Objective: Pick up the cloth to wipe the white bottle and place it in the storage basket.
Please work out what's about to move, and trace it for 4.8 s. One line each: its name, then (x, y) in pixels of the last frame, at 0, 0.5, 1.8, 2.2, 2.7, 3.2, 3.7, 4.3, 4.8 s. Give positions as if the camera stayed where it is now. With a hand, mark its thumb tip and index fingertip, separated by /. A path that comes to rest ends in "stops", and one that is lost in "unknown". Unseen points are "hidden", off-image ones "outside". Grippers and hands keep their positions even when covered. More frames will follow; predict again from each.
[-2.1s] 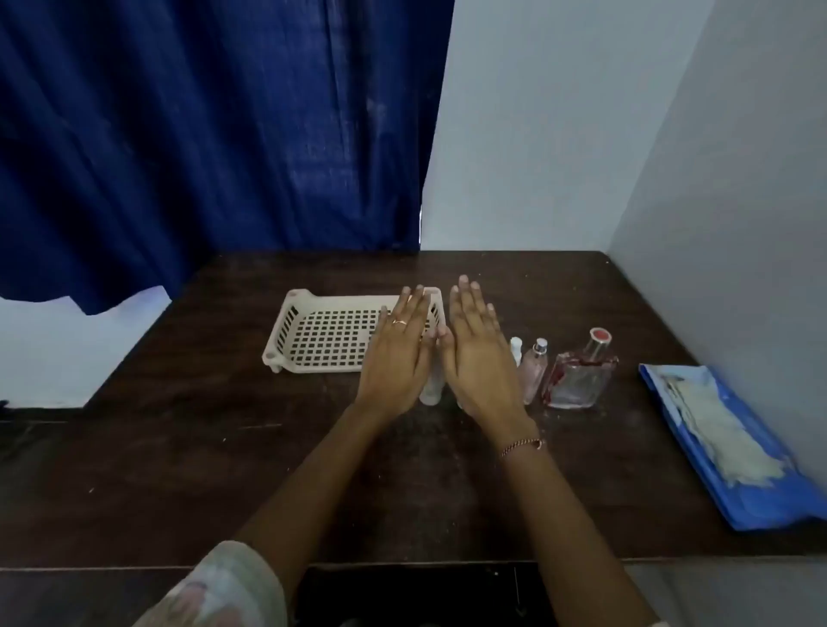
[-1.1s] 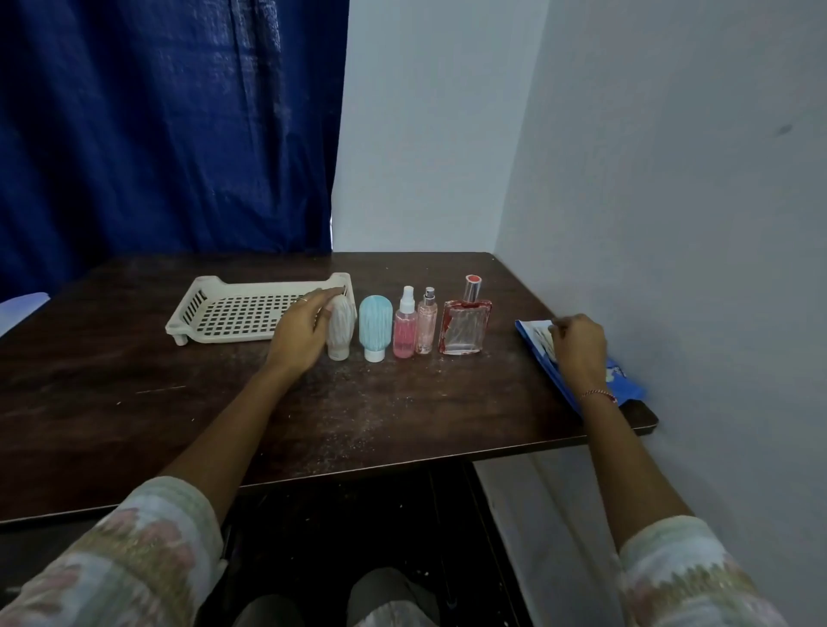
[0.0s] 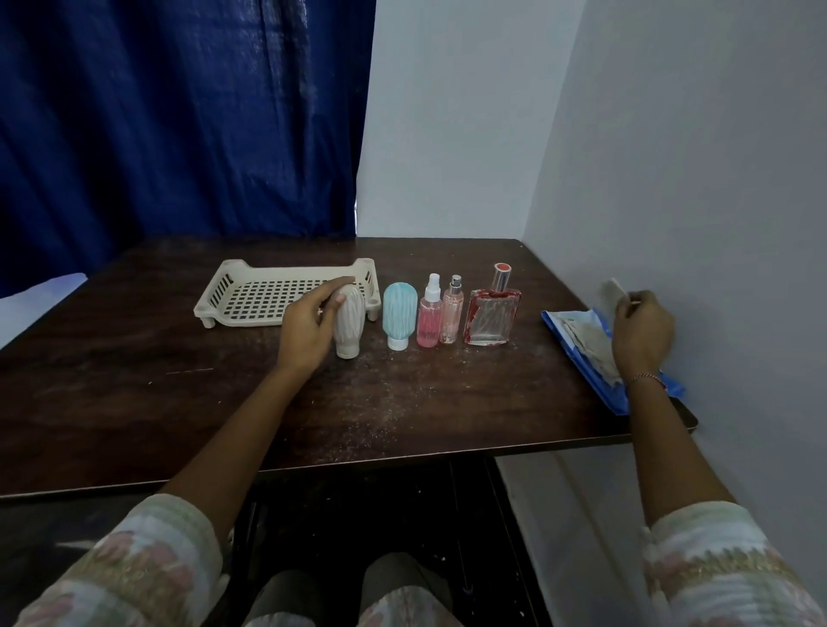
white squeeze bottle: (349, 321) (343, 333) (332, 336) (331, 337) (333, 339) (334, 341) (323, 349) stops
small white wiping cloth: (615, 295) (488, 301) (338, 302) (331, 300) (334, 301) (329, 311) (319, 321) (315, 338) (318, 341)
left hand: (341, 292)/(347, 276) (336, 307)/(336, 286) (332, 321)/(321, 301) (328, 318)/(321, 307) (322, 315)/(320, 301) (324, 322)/(326, 298) (317, 321)/(318, 294) (315, 318)/(310, 299) (312, 314)/(311, 299)
right hand: (635, 298)/(634, 301) (493, 288)/(497, 273) (341, 293)/(339, 291) (345, 298)/(336, 288) (338, 298)/(343, 288) (335, 309)/(324, 292) (331, 323)/(319, 304) (322, 335)/(314, 321) (321, 341)/(313, 330)

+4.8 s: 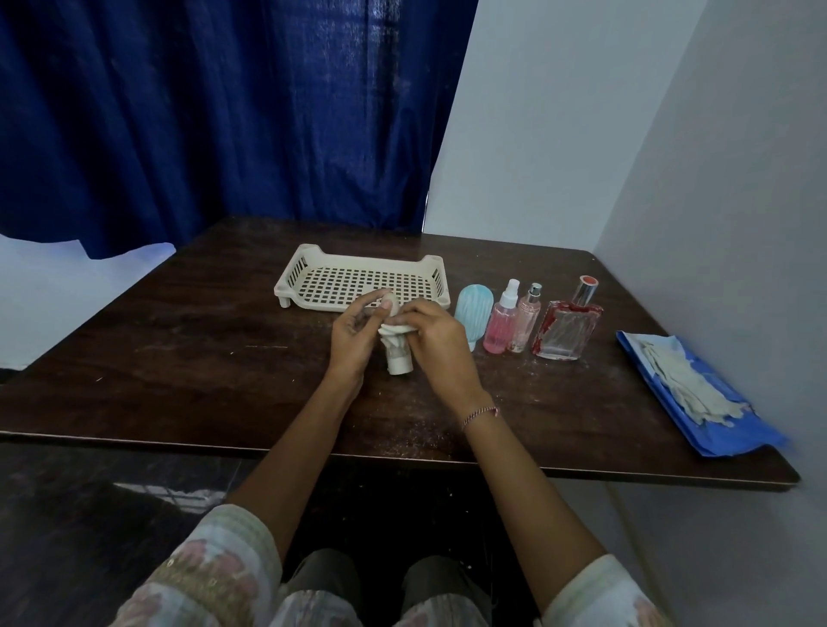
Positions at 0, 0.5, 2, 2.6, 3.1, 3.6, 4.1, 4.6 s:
white squeeze bottle: (397, 344) (391, 328) (380, 328) (384, 331) (388, 335) (396, 339) (395, 344) (395, 332)
small white wiping cloth: (394, 334) (392, 354) (388, 336) (398, 324) (394, 325) (409, 316) (395, 332) (388, 357)
left hand: (389, 306)/(388, 291) (386, 301)/(393, 288) (365, 294)/(386, 284) (370, 293)/(396, 284) (378, 296)/(402, 287) (391, 302)/(412, 290) (396, 303)/(414, 288) (390, 300)/(407, 293)
right hand: (398, 334)/(391, 322) (400, 352)/(390, 340) (382, 349)/(381, 340) (401, 334)/(396, 324) (402, 330)/(398, 320) (420, 317)/(418, 305) (403, 333)/(400, 323) (394, 360)/(388, 351)

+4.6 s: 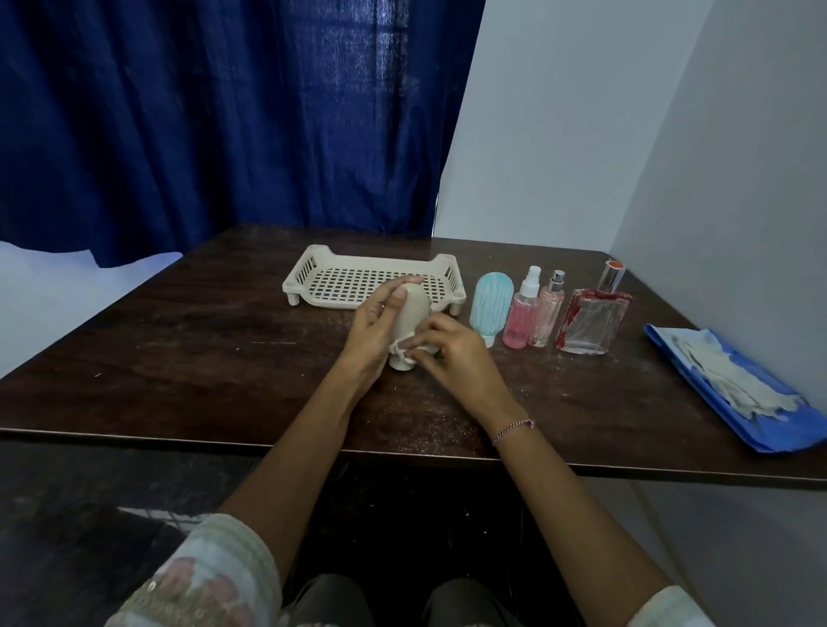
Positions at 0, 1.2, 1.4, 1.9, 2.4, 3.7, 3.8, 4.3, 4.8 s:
white squeeze bottle: (410, 322) (390, 329) (385, 322) (379, 320) (388, 321) (402, 337) (406, 340) (400, 337) (393, 332)
small white wiping cloth: (403, 349) (392, 298) (383, 326) (382, 345) (382, 346) (401, 315) (418, 306) (395, 320) (405, 314)
left hand: (404, 288)/(422, 281) (382, 283)/(401, 280) (374, 279)/(401, 276) (364, 278)/(392, 276) (373, 282)/(406, 283) (401, 284)/(432, 283) (410, 288)/(441, 292) (399, 283)/(428, 280) (389, 278)/(418, 282)
right hand: (409, 352)/(402, 342) (405, 297)/(399, 288) (392, 328)/(386, 317) (391, 343)/(379, 334) (391, 342)/(382, 333) (411, 317)/(408, 306) (426, 305)/(427, 296) (404, 321)/(402, 311) (416, 316)/(410, 298)

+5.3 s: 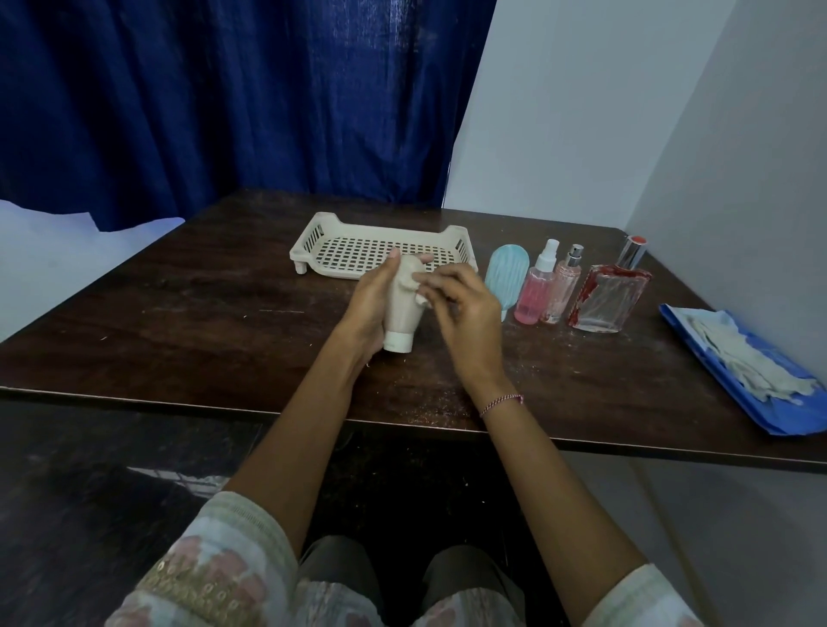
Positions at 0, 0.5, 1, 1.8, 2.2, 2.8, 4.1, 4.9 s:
white squeeze bottle: (403, 306) (383, 291) (373, 284) (363, 287) (365, 283) (402, 282) (421, 306) (398, 279)
small white wiping cloth: (415, 284) (401, 309) (380, 314) (397, 297) (378, 317) (392, 305) (441, 265) (391, 309)
left hand: (400, 249)/(436, 262) (362, 241)/(390, 243) (366, 243)/(387, 252) (341, 266)/(369, 266) (344, 263)/(373, 272) (383, 252)/(422, 250) (426, 267)/(439, 268) (379, 253)/(398, 252)
right hand: (426, 287)/(422, 270) (401, 304)/(395, 290) (387, 321)/(376, 301) (397, 305)/(396, 280) (389, 320)/(381, 306) (404, 303)/(397, 288) (458, 278)/(448, 256) (406, 314)/(390, 301)

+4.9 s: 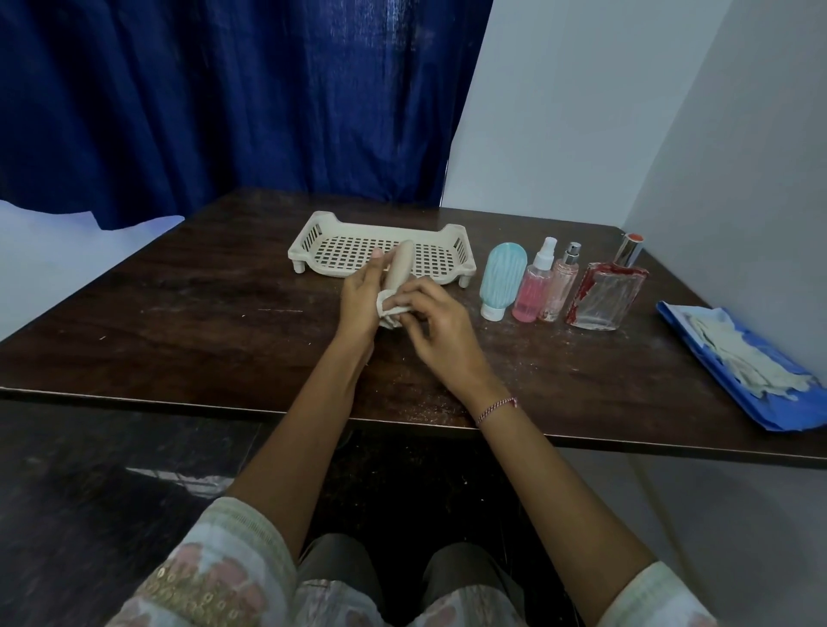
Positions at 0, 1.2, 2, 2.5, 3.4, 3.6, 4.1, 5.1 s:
white squeeze bottle: (397, 278) (404, 286) (388, 272) (390, 273) (385, 263) (363, 219) (321, 229) (315, 227)
small white wiping cloth: (389, 308) (423, 283) (398, 312) (419, 308) stops
left hand: (378, 251)/(396, 251) (396, 253)/(422, 259) (376, 239)/(390, 229) (379, 243)/(389, 228) (372, 230)/(387, 216) (349, 185)/(366, 177) (305, 201)/(320, 195) (295, 195)/(300, 177)
right hand: (404, 312)/(388, 300) (434, 291)/(429, 271) (399, 320)/(396, 304) (414, 312)/(416, 300) (377, 267)/(387, 281) (349, 228)/(364, 233) (310, 235)/(329, 240) (331, 232)/(346, 202)

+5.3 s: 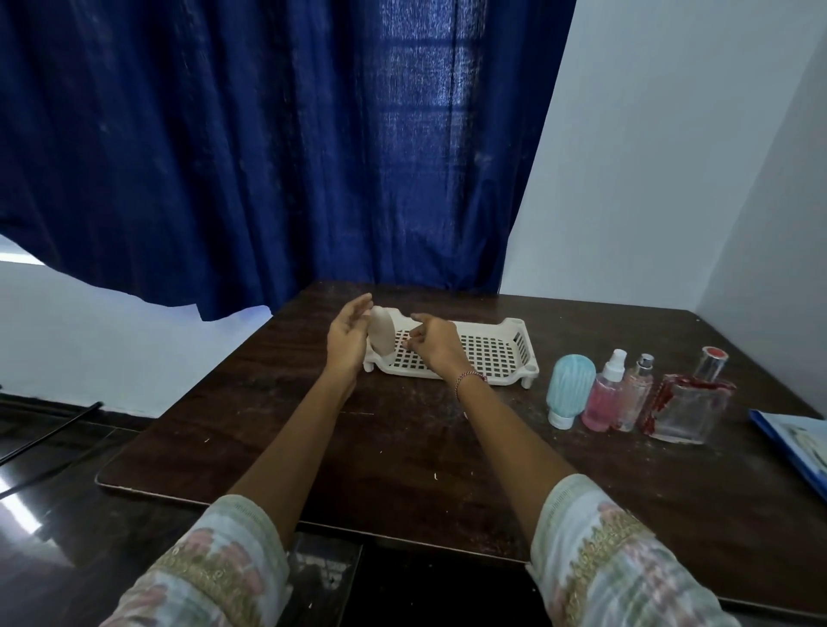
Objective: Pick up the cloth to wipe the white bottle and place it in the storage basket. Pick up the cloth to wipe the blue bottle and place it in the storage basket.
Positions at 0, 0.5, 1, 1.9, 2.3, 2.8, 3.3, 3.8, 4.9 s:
blue ribbed squeeze bottle: (570, 390) (570, 390) (570, 390) (570, 390) (534, 368) (470, 369) (459, 361) (464, 365) (477, 374)
small white wiping cloth: (481, 421) (481, 421) (481, 421) (481, 421) (481, 421) (481, 421) (486, 428) (487, 370) (490, 342)
left hand: (366, 315)/(370, 296) (368, 318)/(377, 302) (374, 305)/(384, 288) (571, 369)/(577, 348) (539, 351)/(538, 327) (481, 335)/(478, 347) (446, 322)/(475, 346) (451, 321)/(481, 343) (484, 330)/(500, 337)
right hand: (404, 344)/(411, 315) (408, 337)/(409, 310) (421, 332)/(421, 307) (602, 360)/(595, 352) (556, 352)/(553, 334) (485, 357)/(488, 342) (473, 424)/(467, 414) (479, 377)/(479, 353) (488, 340)/(486, 328)

